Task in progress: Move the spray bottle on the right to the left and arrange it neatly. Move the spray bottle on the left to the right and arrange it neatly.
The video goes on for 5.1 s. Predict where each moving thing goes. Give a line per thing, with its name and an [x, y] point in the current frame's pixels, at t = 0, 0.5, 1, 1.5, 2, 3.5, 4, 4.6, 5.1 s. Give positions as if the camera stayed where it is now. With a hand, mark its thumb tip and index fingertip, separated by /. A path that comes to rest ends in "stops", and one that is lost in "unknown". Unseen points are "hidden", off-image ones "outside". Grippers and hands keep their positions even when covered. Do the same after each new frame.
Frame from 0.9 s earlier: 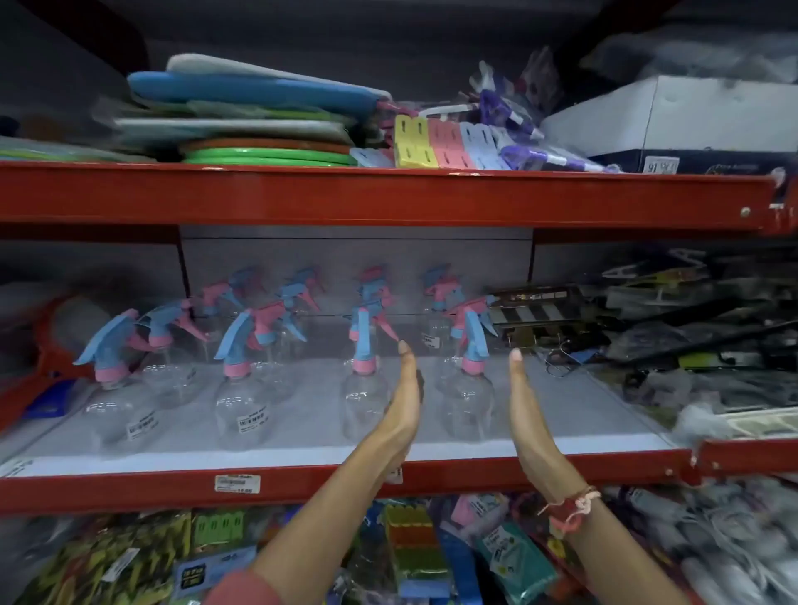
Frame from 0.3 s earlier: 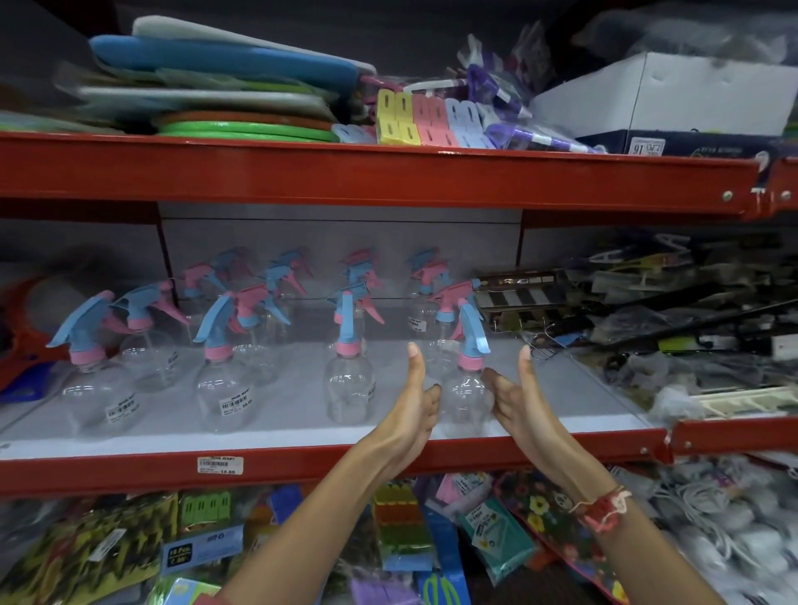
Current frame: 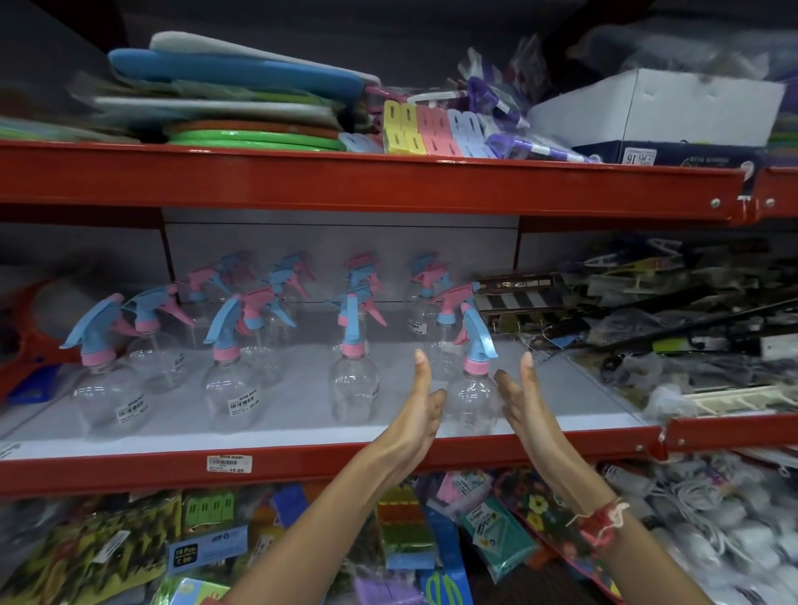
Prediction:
clear spray bottle with blue and pink trigger: [354, 368] [354, 368] [349, 374] [354, 385] stops
clear spray bottle with blue and pink trigger: [105, 375] [105, 375] [105, 375] [105, 375] [105, 375] [105, 375] [91, 382] [101, 392] [76, 397]
left hand: [425, 356]/[447, 381] [304, 356]/[332, 356] [287, 343]/[324, 372] [265, 365]/[321, 385] [121, 357]/[168, 358] outside/[41, 375] outside/[59, 396] outside/[2, 435] outside/[54, 404]
right hand: [524, 358]/[491, 367] [411, 353]/[397, 348] [392, 349]/[375, 367] [400, 366]/[381, 370] [274, 353]/[279, 362] [112, 354]/[156, 356] [101, 352]/[124, 366] [122, 338]/[152, 356] [90, 362]/[122, 371]

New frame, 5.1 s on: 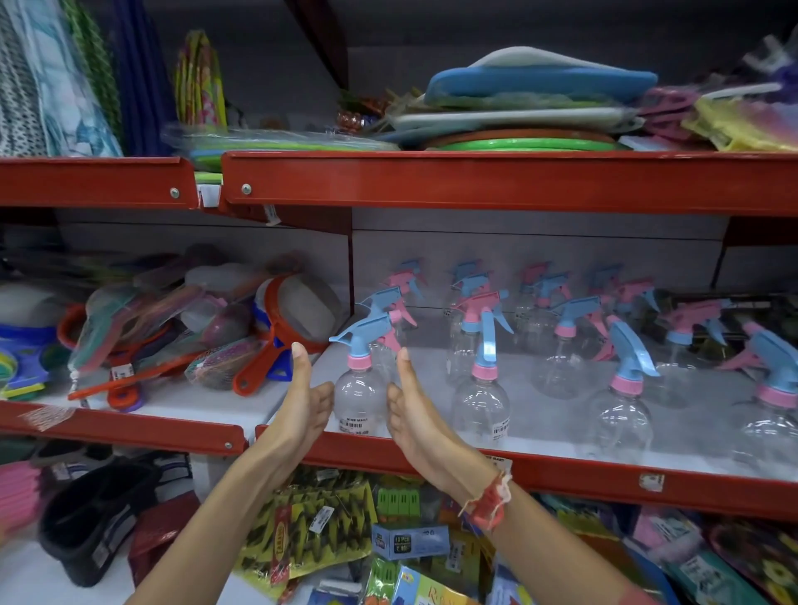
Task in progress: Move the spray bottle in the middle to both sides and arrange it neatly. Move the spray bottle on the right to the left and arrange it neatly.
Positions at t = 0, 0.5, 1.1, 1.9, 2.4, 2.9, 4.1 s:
left hand: [301, 345]/[333, 385] [304, 359]/[327, 360] [446, 388]/[456, 407] [435, 362]/[450, 381] [479, 384]/[509, 400] [626, 385]/[603, 404] [598, 369]/[577, 378]
right hand: [400, 351]/[390, 361] [427, 360]/[391, 374] [530, 343]/[487, 366] [548, 365]/[512, 383] [679, 374]/[602, 394] [670, 354]/[611, 382] [700, 376]/[635, 405]

